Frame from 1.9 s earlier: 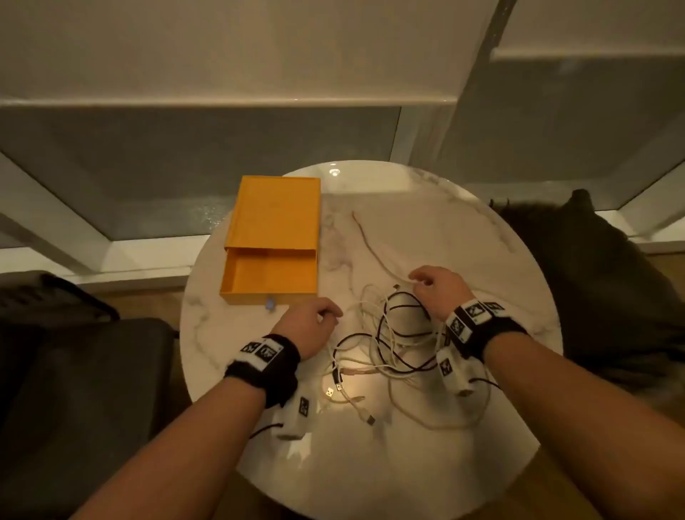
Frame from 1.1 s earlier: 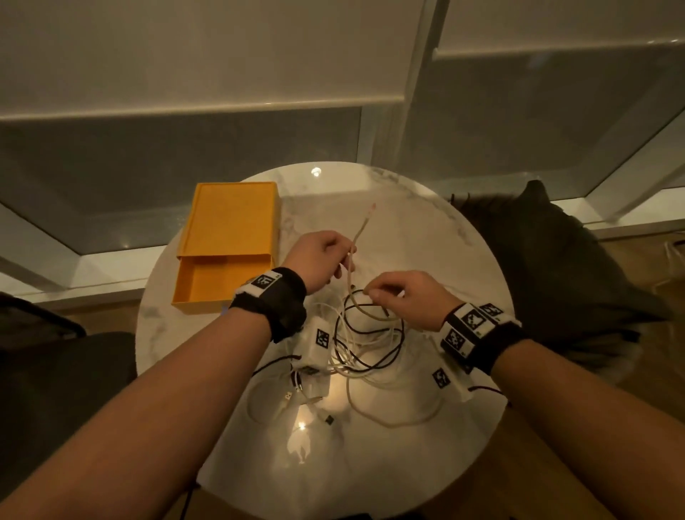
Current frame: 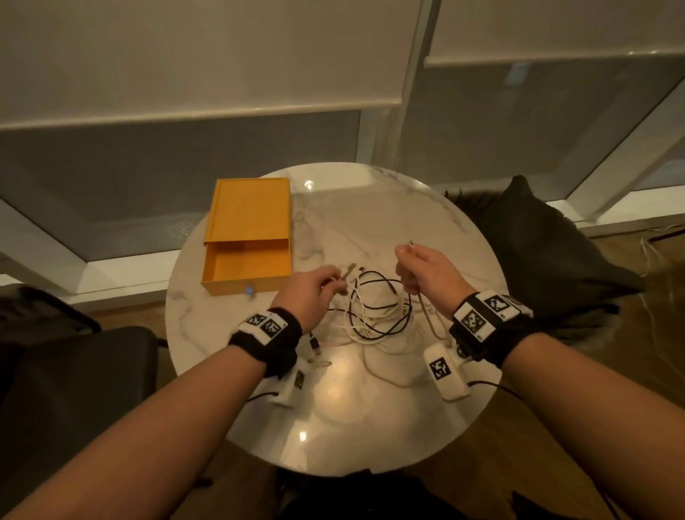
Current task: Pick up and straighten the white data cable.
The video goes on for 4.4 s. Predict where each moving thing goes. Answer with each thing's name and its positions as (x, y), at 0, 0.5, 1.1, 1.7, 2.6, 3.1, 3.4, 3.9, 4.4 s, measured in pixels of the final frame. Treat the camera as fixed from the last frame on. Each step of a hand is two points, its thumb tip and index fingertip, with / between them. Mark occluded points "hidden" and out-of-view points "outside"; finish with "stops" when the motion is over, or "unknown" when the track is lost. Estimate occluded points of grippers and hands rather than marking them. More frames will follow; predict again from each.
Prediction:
pinkish-white flat cable: (430, 327) (436, 314) (422, 273) (426, 229) (382, 149) (410, 231) (392, 172) (394, 188) (418, 273)
white data cable: (364, 311) (357, 207) (392, 156) (416, 211) (387, 158) (379, 216) (382, 193) (387, 207) (369, 240)
black data cable: (377, 309) (377, 309) (377, 309) (377, 309) (360, 274) (370, 254) (363, 267) (353, 287) (364, 279)
left hand: (344, 280)/(346, 285) (381, 113)/(391, 107) (419, 185)/(410, 162) (390, 213)/(398, 228) (372, 224)/(368, 234) (384, 169)/(392, 188) (370, 224)/(373, 241) (361, 239)/(361, 251) (369, 201)/(376, 206)
right hand: (394, 244)/(399, 265) (397, 72)/(374, 83) outside (403, 70)/(410, 106) (429, 85)/(432, 88) (376, 187)/(385, 170) (417, 129)/(430, 127) (432, 142)/(434, 146) (379, 212)/(389, 205)

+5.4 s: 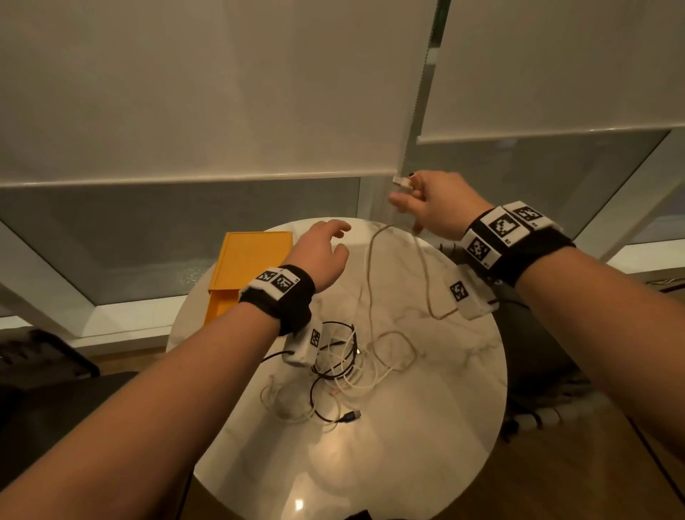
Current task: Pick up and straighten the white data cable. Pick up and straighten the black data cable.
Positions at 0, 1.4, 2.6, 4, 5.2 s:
pinkish-white flat cable: (371, 257) (396, 336) (404, 252) (403, 146) (359, 157)
white data cable: (364, 300) (365, 343) (400, 236) (413, 181) (363, 234)
black data cable: (335, 365) (346, 339) (410, 222) (394, 147) (366, 260)
left hand: (343, 243)/(349, 225) (354, 286)/(357, 275) (421, 247)/(414, 223) (338, 268)/(341, 279) (351, 197)/(356, 212)
right hand: (388, 198)/(403, 205) (347, 309)/(350, 326) (392, 92)/(384, 113) (470, 87)/(484, 89) (363, 196)/(380, 196)

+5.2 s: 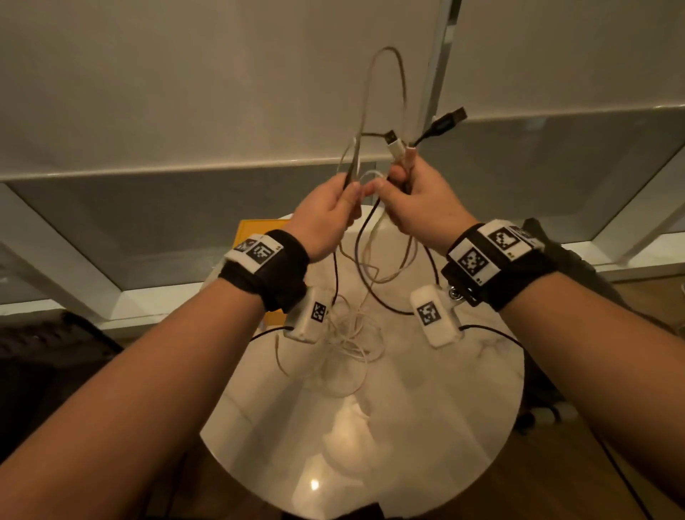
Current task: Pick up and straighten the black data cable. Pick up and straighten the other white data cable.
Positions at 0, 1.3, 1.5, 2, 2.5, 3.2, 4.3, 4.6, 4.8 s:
pinkish-white flat cable: (369, 139) (436, 205) (427, 256) (368, 294) (372, 291) (379, 296) (386, 294) (383, 286) (386, 295)
white data cable: (372, 220) (438, 133) (439, 209) (381, 255) (398, 286) (378, 285) (384, 283) (383, 269) (386, 279)
black data cable: (375, 247) (449, 172) (448, 231) (402, 283) (407, 311) (392, 317) (397, 304) (405, 312) (405, 322)
white data cable: hidden (390, 379) (390, 379) (390, 379) (380, 381) (357, 319) (400, 331) stops
left hand: (361, 182)/(366, 197) (375, 147)/(380, 154) (372, 218)/(376, 218) (377, 328)/(360, 335) (370, 381)/(369, 380) (376, 214)/(376, 210) (376, 234)/(377, 240) (373, 221)/(375, 227) (381, 221)/(382, 227)
right hand: (373, 181)/(390, 180) (456, 131)/(479, 125) (441, 204)/(456, 201) (406, 245)/(421, 238) (406, 255)/(414, 280) (368, 234)/(367, 263) (386, 234)/(364, 246) (398, 237)/(389, 231) (378, 241)/(372, 252)

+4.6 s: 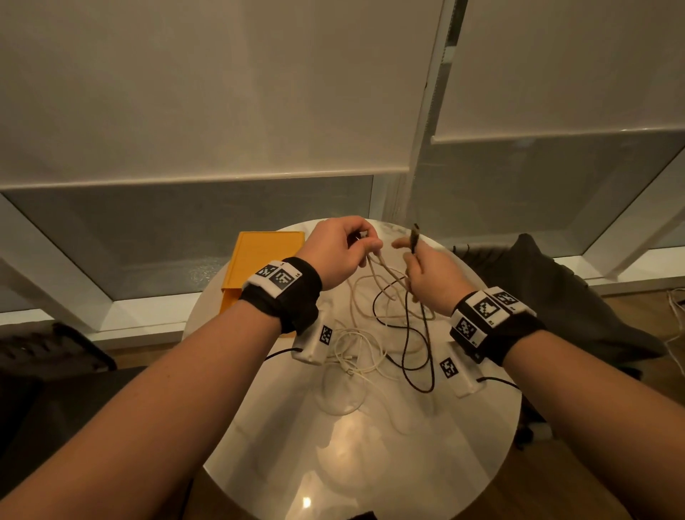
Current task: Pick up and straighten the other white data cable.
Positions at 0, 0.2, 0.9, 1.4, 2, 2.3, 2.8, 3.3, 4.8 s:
pinkish-white flat cable: (385, 300) (388, 310) (386, 309) (394, 223) (416, 260) (411, 269) (429, 227) (452, 105) (406, 224)
white data cable: (385, 284) (389, 294) (386, 298) (396, 212) (416, 243) (411, 253) (421, 227) (456, 128) (401, 213)
black data cable: (407, 327) (408, 337) (406, 341) (413, 256) (405, 265) (419, 248) (457, 228) (441, 93) (402, 240)
white data cable: (398, 343) (401, 347) (395, 352) (391, 289) (372, 259) (375, 274) (385, 232) (404, 127) (386, 246)
left hand: (376, 237)/(378, 243) (384, 237)/(386, 242) (384, 242)/(384, 244) (429, 276)/(400, 210) (362, 235)/(359, 251) (378, 204)/(374, 224) (392, 203)/(371, 225) (360, 177)/(359, 201) (361, 284)/(356, 288)
right hand: (400, 253)/(390, 246) (381, 256)/(374, 266) (373, 270)/(366, 281) (428, 99)/(416, 117) (422, 126)/(429, 138) (384, 230)/(397, 217) (416, 176)/(425, 162) (512, 60)/(523, 47) (409, 192)/(418, 188)

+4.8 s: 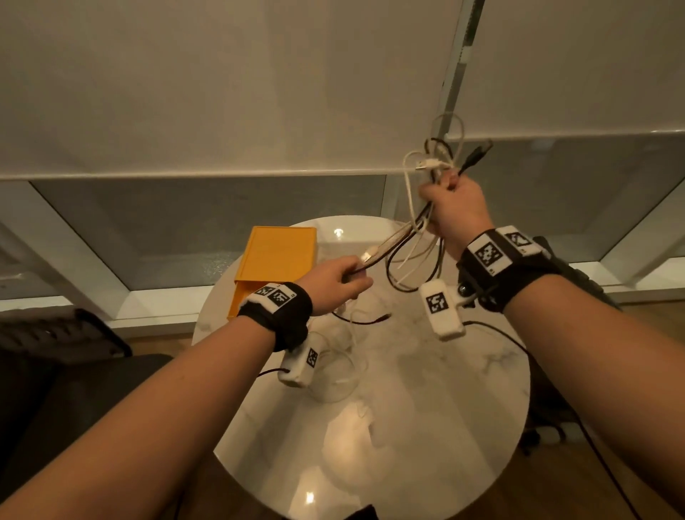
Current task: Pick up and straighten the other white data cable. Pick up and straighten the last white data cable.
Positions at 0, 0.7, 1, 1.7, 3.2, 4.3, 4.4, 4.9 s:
pinkish-white flat cable: (417, 220) (474, 176) (418, 251) (396, 287) (394, 304) (390, 299) (390, 298) (398, 308)
white data cable: (412, 209) (473, 141) (412, 209) (431, 312) (390, 283) (382, 278) (383, 277) (391, 286)
black data cable: (412, 236) (469, 186) (418, 247) (429, 292) (391, 330) (391, 335) (394, 338) (409, 355)
white data cable: (396, 241) (459, 186) (419, 237) (396, 306) (382, 304) (377, 297) (378, 296) (385, 305)
left hand: (371, 278)/(365, 283) (336, 293)/(330, 268) (360, 327)/(359, 310) (395, 367)/(388, 371) (390, 264)/(394, 257) (376, 242)/(394, 236) (378, 243)/(396, 242) (387, 255)/(405, 252)
right hand: (421, 188)/(430, 184) (503, 118)/(509, 112) (426, 201)/(430, 190) (429, 273)/(433, 283) (387, 253)/(384, 261) (380, 256)/(376, 273) (376, 258)/(374, 277) (391, 274)/(382, 286)

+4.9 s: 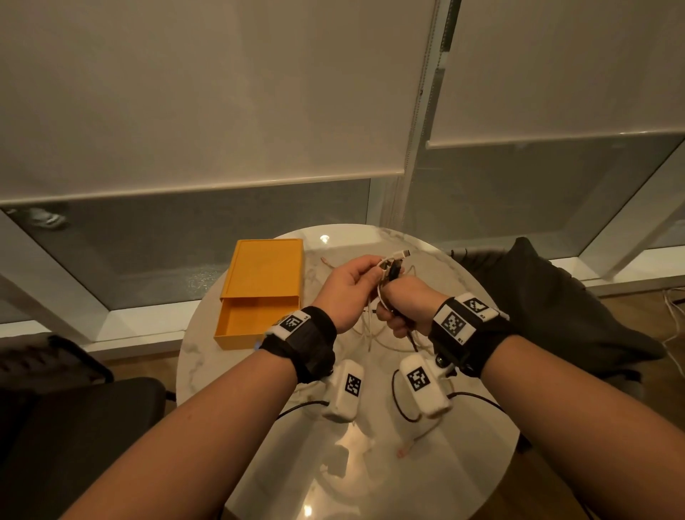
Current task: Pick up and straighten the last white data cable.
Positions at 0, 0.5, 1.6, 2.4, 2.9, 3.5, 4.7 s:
pinkish-white flat cable: (391, 322) (393, 332) (389, 326) (392, 330) (448, 353) (423, 379) (388, 329)
white data cable: (382, 300) (387, 316) (383, 315) (381, 314) (429, 284) (420, 336) (385, 323)
black data cable: (405, 370) (409, 387) (391, 364) (409, 352) (434, 315) (433, 363) (414, 361)
white data cable: (377, 319) (382, 327) (375, 331) (374, 330) (398, 314) (389, 321) (379, 335)
left hand: (377, 269)/(395, 265) (381, 276)/(397, 275) (378, 277)/(380, 300) (378, 261)/(389, 263) (416, 391)/(402, 391) (397, 369)/(393, 367) (378, 261)/(374, 230)
right hand: (381, 287)/(373, 300) (382, 311)/(366, 326) (375, 264)/(367, 272) (364, 293)/(352, 286) (428, 210)/(420, 207) (412, 305)/(412, 319) (368, 280)/(365, 298)

